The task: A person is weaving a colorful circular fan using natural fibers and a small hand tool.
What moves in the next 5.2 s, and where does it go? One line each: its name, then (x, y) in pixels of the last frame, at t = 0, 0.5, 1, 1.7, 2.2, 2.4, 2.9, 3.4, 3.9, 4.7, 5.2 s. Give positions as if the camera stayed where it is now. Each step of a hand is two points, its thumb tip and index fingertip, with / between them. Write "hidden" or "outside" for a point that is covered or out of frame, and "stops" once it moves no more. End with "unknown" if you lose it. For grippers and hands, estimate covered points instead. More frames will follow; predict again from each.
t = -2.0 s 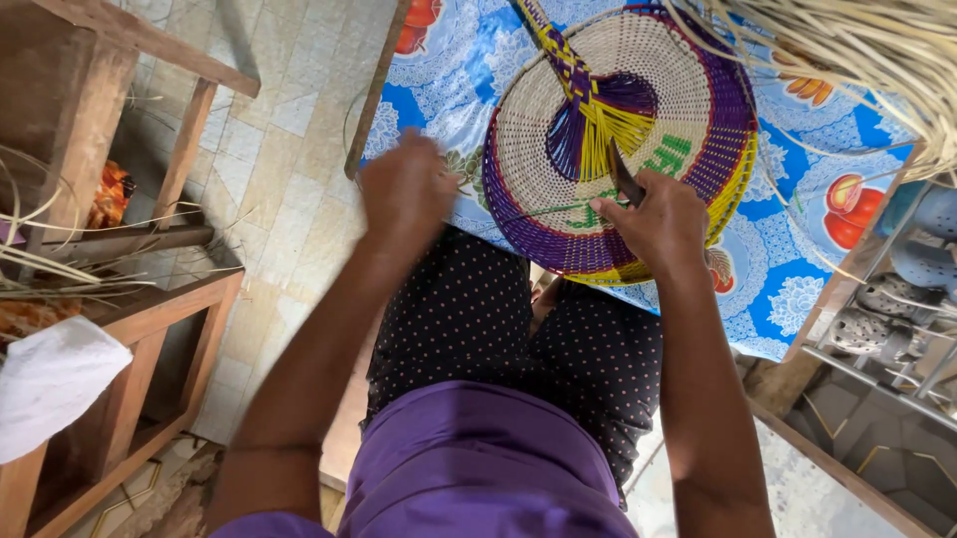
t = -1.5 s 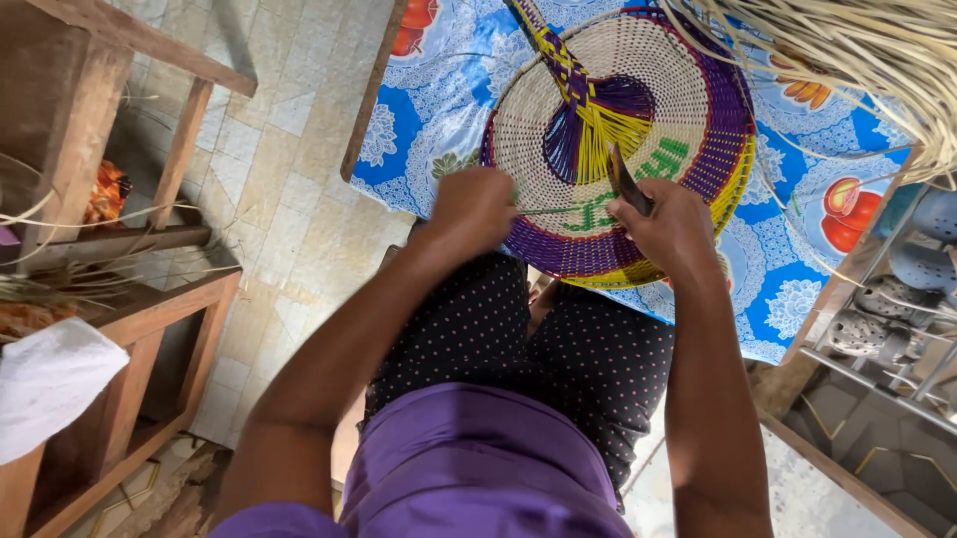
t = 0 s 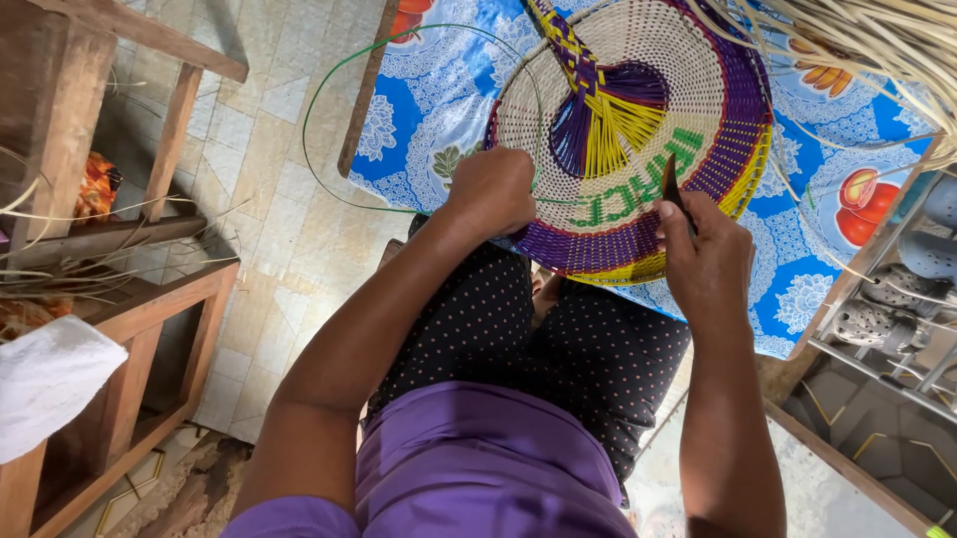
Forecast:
small knife: (674, 200) (650, 225) (610, 232) (607, 232) (627, 255) (613, 255) (715, 192) (684, 185) (680, 177) (694, 172) (650, 174)
thin green fiber strand: (308, 120) (305, 121) (319, 125) (321, 122) (449, 238) (454, 262) (630, 196) (652, 27) (658, 37) (659, 48) (656, 22)
left hand: (520, 197)/(512, 206) (520, 198)/(515, 205) (549, 207)/(549, 210) (571, 208)/(566, 209) (561, 284)/(558, 304) (596, 280)/(570, 308) (547, 197)/(561, 190) (553, 204)/(575, 196) (551, 203)/(574, 199) (554, 207)/(575, 201) (569, 198)/(569, 190)
right hand: (671, 202)/(659, 205) (653, 234)/(644, 199) (616, 239)/(602, 216) (609, 245)/(602, 233) (569, 276)/(583, 266) (582, 266)/(595, 287) (667, 187)/(700, 213) (653, 186)/(676, 201) (659, 180)/(674, 201) (651, 193)/(668, 209) (610, 203)/(641, 205)

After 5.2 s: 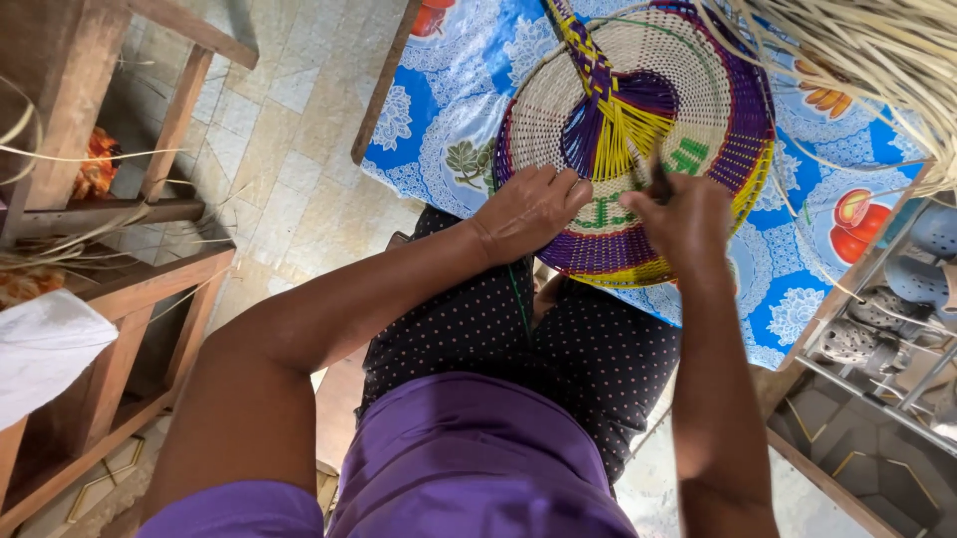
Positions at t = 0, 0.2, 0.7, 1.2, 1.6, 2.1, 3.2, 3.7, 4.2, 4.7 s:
small knife: (658, 179) (647, 179) (638, 183) (694, 217) (701, 209) (687, 200) (685, 195) (662, 189) (627, 191) (626, 198)
thin green fiber strand: (673, 33) (592, 198) (517, 205) (584, 74) (595, 68) (596, 63) (596, 68) (593, 66) (587, 68) (583, 70)
left hand: (578, 198)/(579, 190) (562, 192)/(559, 200) (447, 211)/(447, 215) (578, 204)/(576, 210) (570, 193)/(565, 196) (567, 200)/(576, 199) (567, 207)/(571, 200) (562, 205)/(574, 183) (573, 204)/(566, 198) (551, 193)/(544, 201)
right hand: (617, 205)/(647, 209) (617, 199)/(639, 198) (619, 198)/(640, 196) (639, 206)/(646, 199) (656, 205)/(675, 221) (658, 202)/(667, 220) (646, 215)/(670, 229) (621, 214)/(658, 225) (612, 212)/(621, 205) (599, 206)/(629, 195)

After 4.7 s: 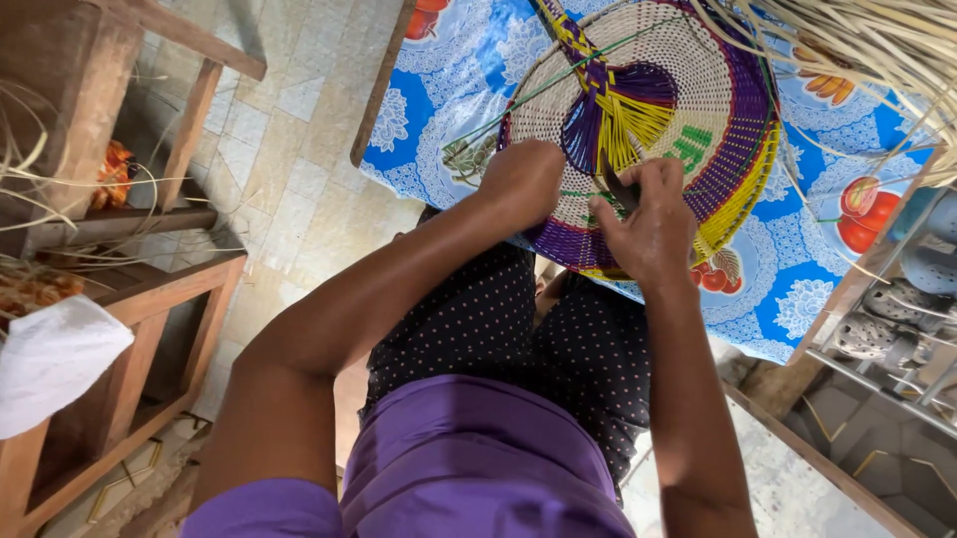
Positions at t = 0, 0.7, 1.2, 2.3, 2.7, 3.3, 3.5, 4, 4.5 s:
small knife: (621, 191) (631, 185) (629, 188) (635, 193) (651, 180) (651, 177) (650, 176) (653, 178) (688, 192)
thin green fiber strand: (576, 66) (480, 174) (578, 182) (582, 193) (470, 32) (343, 154) (351, 150) (341, 135) (336, 137)
left hand: (549, 189)/(542, 197) (348, 155)/(347, 158) (558, 151)/(555, 148) (546, 174)/(531, 177) (551, 193)/(548, 200) (562, 193)/(548, 194) (564, 186)/(556, 196) (528, 177)/(525, 180) (530, 180)/(527, 183)
right hand: (595, 199)/(624, 187) (611, 203)/(630, 184) (608, 211)/(635, 187) (608, 213)/(647, 198) (631, 189)/(644, 194) (629, 189)/(650, 199) (637, 187)/(647, 198) (638, 191)/(645, 196) (675, 196)/(667, 209)

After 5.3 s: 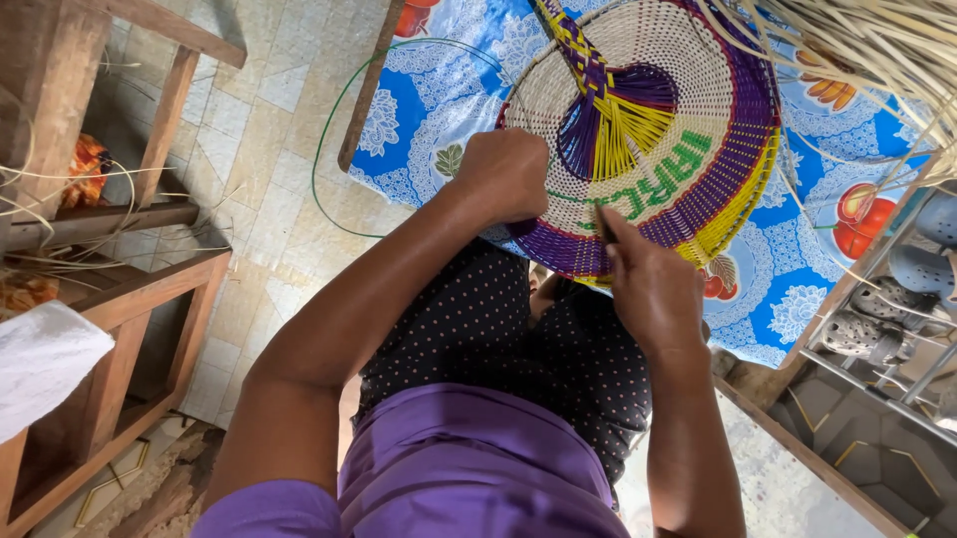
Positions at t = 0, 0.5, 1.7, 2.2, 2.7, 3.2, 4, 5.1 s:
round woven fan: (637, 140) (637, 140) (637, 140) (637, 140) (637, 140) (628, 143) (613, 170) (628, 177)
small knife: (607, 233) (587, 228) (798, 265) (611, 283) (633, 284) (695, 343) (674, 318) (688, 316)
thin green fiber strand: (321, 138) (340, 155) (656, 279) (584, 279) (589, 289) (664, 224) (657, 216) (663, 205)
left hand: (526, 188)/(527, 190) (553, 190)/(551, 204) (533, 279)/(508, 293) (583, 286)/(569, 312) (576, 296)/(569, 319) (626, 174)/(613, 183) (509, 163)/(490, 127) (518, 187)/(508, 133)
right hand: (610, 249)/(604, 211) (596, 241)/(584, 215) (746, 272)/(778, 276) (588, 284)/(601, 301) (599, 293)/(611, 296) (691, 256)/(686, 270) (691, 232)/(687, 255) (705, 231)/(703, 257)

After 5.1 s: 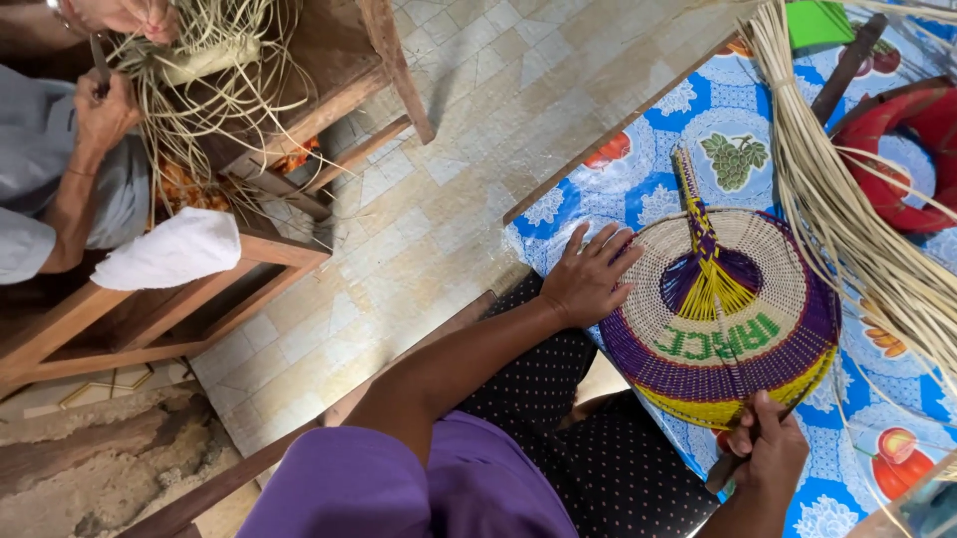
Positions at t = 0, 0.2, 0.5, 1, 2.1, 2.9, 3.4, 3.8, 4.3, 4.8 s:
round woven fan: (716, 318) (720, 322) (719, 321) (730, 310) (740, 309) stops
small knife: (727, 463) (729, 465) (729, 459) (737, 463) (694, 427) (697, 400) (724, 400) (717, 482) outside (831, 528)
thin green fiber strand: (733, 359) (734, 358) (731, 354) (744, 370) (643, 406) (772, 407) (788, 437) (708, 397) (782, 455) outside
left hand: (633, 285)/(643, 247) (634, 287)/(644, 249) (634, 285)/(643, 246) (622, 271)/(648, 249) (633, 402)/(636, 412) (684, 352)/(678, 368) (700, 398)/(714, 406) (640, 318)/(623, 331) (487, 135)/(483, 142) (381, 134)/(392, 118)
right hand: (763, 393)/(755, 415) (763, 398)/(755, 411) (762, 388)/(751, 416) (775, 399)/(769, 406) (661, 420)/(667, 426) (701, 414)/(676, 424) (705, 394)/(699, 438) (772, 454)/(732, 488) outside outside

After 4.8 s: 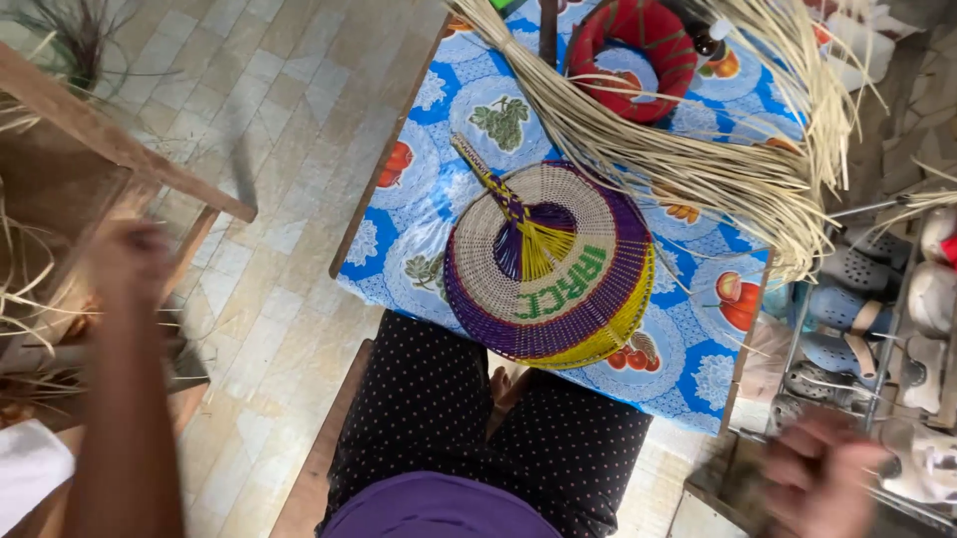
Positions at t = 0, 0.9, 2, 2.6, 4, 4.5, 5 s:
round woven fan: (549, 265) (549, 265) (531, 248) (540, 246) stops
small knife: (692, 406) (559, 375) (611, 268) (590, 266) (598, 261) (597, 261) (612, 262)
thin green fiber strand: (748, 435) (888, 512) (722, 320) (715, 302) (758, 302) (756, 305) (770, 292)
left hand: (156, 256)/(162, 234) (534, 376)/(523, 398) (482, 297)/(484, 300) (500, 289)/(514, 284) (506, 296)/(522, 289) stops
right hand: (820, 424)/(816, 434) (543, 375)/(541, 346) (585, 277)/(610, 298) (574, 275)/(594, 291) (575, 277)/(588, 283) (573, 283)/(584, 290) (584, 284)/(604, 293)

